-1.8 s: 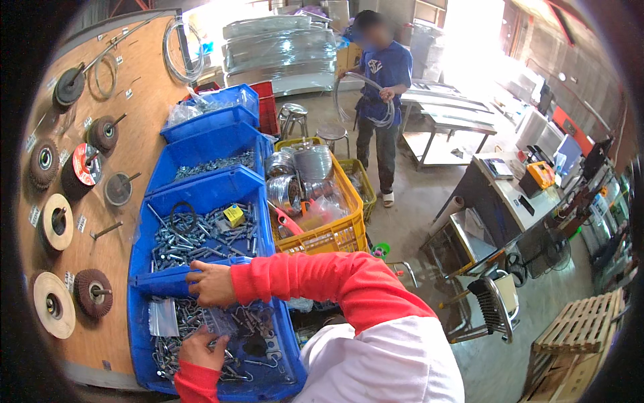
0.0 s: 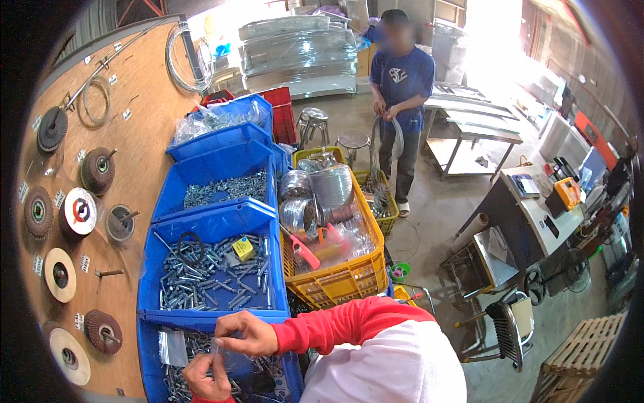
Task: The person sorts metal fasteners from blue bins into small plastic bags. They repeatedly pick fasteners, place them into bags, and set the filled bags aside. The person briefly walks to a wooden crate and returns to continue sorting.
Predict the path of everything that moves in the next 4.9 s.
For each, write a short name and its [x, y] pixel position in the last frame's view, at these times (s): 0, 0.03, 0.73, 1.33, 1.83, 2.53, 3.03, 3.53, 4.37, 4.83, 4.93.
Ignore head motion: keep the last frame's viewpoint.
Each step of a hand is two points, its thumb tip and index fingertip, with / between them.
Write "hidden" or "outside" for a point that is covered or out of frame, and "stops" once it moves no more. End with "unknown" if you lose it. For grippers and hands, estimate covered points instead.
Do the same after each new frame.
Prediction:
small clear plastic bag: [227, 357] [227, 357] [232, 354] [231, 355] [251, 357] [178, 306] [140, 267] stops
small clear plastic bag: hidden hidden hidden hidden hidden hidden [178, 344] [214, 369] [198, 354] stops
left hand: [217, 356]/[218, 364] [218, 356]/[218, 364] [213, 359]/[213, 361] [202, 365]/[207, 368] [223, 377]/[223, 373] [201, 351]/[197, 348] [174, 351]/[175, 353] [201, 370]/[205, 369] [188, 368]/[196, 370] [224, 363]/[221, 364] [227, 362]/[225, 364]
right hand: [220, 347]/[221, 345] [220, 347]/[221, 345] [222, 344]/[222, 340] [222, 339]/[226, 344] [234, 346]/[237, 344] [196, 222]/[196, 221] [233, 338]/[229, 334] [219, 365]/[203, 352] [208, 338]/[206, 324] [219, 364]/[220, 355] [220, 360]/[227, 356]

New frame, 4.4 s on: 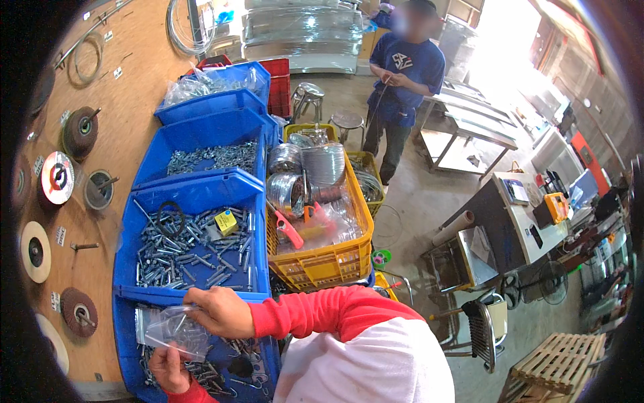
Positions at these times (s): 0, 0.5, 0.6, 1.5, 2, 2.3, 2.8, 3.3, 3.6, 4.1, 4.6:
small clear plastic bag: [177, 333] [176, 330] [180, 330] [159, 329] [154, 320] [157, 313] [156, 317] [158, 319] [197, 331] [207, 341] [212, 343]
bunch of metal hook bolts: hidden hidden hidden hidden hidden hidden [206, 343] [181, 326] [183, 332] [191, 347] [213, 345]
left hand: [166, 348]/[175, 350] [205, 344]/[201, 344] [208, 342]/[205, 345] [160, 337]/[151, 320] [164, 342]/[150, 319] [162, 330]/[154, 314] [161, 331]/[153, 315] [171, 332]/[159, 319] [204, 341]/[188, 321] [218, 345]/[206, 329] [227, 345]/[212, 331]
right hand: [188, 316]/[186, 301] [199, 345]/[200, 335] [201, 340]/[208, 336] [175, 337]/[183, 345] [216, 366]/[214, 362] [232, 343]/[229, 339] [211, 349]/[205, 344] [181, 337]/[177, 322] [185, 339]/[172, 328] [191, 356]/[176, 351] [228, 337]/[220, 330]

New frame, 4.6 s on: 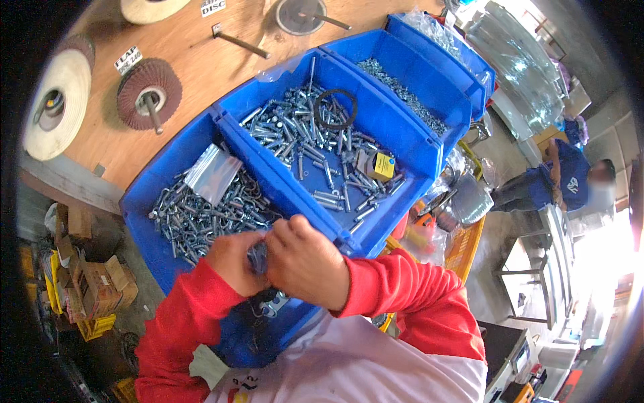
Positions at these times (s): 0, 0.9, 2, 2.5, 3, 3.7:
small clear plastic bag: [258, 257] [269, 233] [257, 242] [236, 251] [234, 247] [229, 246]
bunch of metal hook bolts: [258, 260] [268, 237] [256, 246] [235, 255] [233, 252] [228, 252]
handful of small metal nuts: hidden hidden hidden [390, 125] [400, 143] [430, 127]
left hand: [271, 271]/[267, 245] [272, 250]/[270, 223] [242, 256]/[248, 227] [218, 254]/[222, 235] [218, 248]/[221, 230] [210, 248]/[216, 230]
right hand: [283, 271]/[281, 256] [333, 150]/[343, 156] [350, 176]/[346, 169] [381, 139]/[375, 124] [392, 151]/[389, 143] [450, 118]/[427, 109]

